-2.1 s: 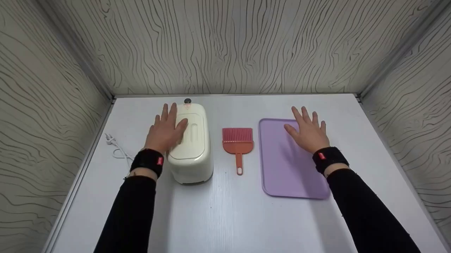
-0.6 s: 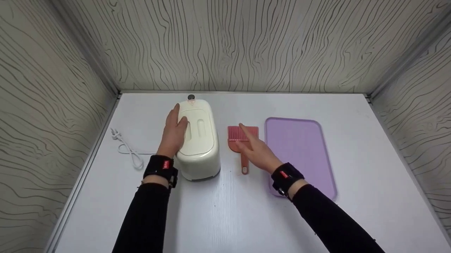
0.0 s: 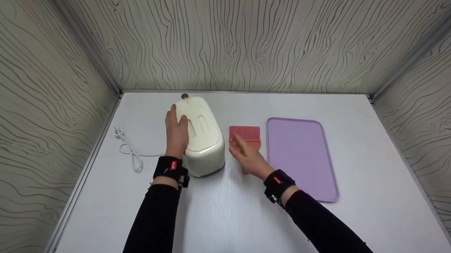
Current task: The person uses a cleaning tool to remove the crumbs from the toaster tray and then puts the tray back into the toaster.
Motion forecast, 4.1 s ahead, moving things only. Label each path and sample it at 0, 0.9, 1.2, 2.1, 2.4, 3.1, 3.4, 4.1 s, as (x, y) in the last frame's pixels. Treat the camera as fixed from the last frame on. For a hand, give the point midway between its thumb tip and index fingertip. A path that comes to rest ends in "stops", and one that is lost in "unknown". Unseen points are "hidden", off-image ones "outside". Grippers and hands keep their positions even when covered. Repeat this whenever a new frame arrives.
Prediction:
cream toaster: (200, 137) (191, 132) (191, 132) (190, 133) stops
left hand: (184, 116) (168, 121) (167, 122) (196, 124) (195, 124) (193, 124) stops
right hand: (237, 146) (230, 160) (230, 159) (221, 162) (222, 161) (222, 155) stops

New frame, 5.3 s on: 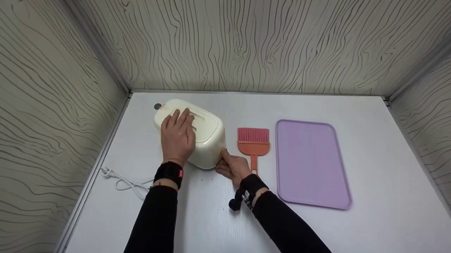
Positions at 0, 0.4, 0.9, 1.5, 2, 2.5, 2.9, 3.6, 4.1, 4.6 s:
right hand: (226, 160) (224, 162) (225, 164) (225, 164) (226, 163) (225, 164) (229, 165) (232, 167) (236, 168) (239, 170)

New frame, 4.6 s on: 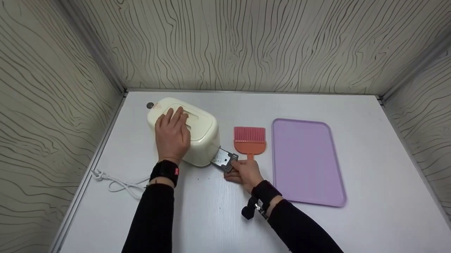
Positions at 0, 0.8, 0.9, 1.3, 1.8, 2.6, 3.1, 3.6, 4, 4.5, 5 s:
metal crumb tray: (224, 160) (227, 162) (228, 162) (229, 163) (230, 163) (233, 164) (235, 165) (239, 164) (244, 162) (246, 156) (247, 154)
left hand: (190, 124) (191, 124) (191, 124) (190, 125) (190, 124) (190, 124) (190, 124) (191, 124) (188, 123) (206, 133) (247, 172)
right hand: (236, 169) (242, 174) (243, 174) (245, 176) (248, 176) (254, 179) (258, 181) (264, 181) (269, 179) (271, 174) (271, 172)

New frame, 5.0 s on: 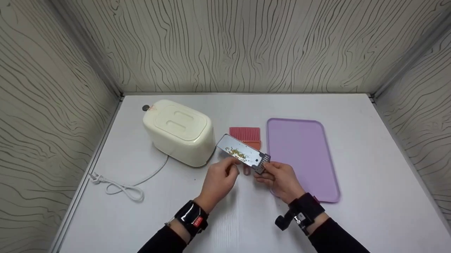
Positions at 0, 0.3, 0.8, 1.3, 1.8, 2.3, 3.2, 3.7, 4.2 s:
metal crumb tray: (242, 153) (241, 153) (240, 153) (241, 151) (241, 152) (242, 152) (246, 151) (252, 151) (255, 153)
left hand: (243, 170) (251, 181) (260, 179) (261, 178) (258, 180) (255, 182) (249, 177) (244, 170) (242, 168)
right hand: (267, 170) (266, 170) (264, 170) (265, 170) (264, 173) (267, 171) (262, 174) (255, 180) (248, 183)

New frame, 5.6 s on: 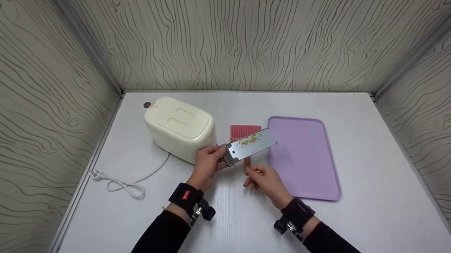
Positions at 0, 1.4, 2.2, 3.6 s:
right hand: (251, 179) (253, 176) (252, 174) (269, 164)

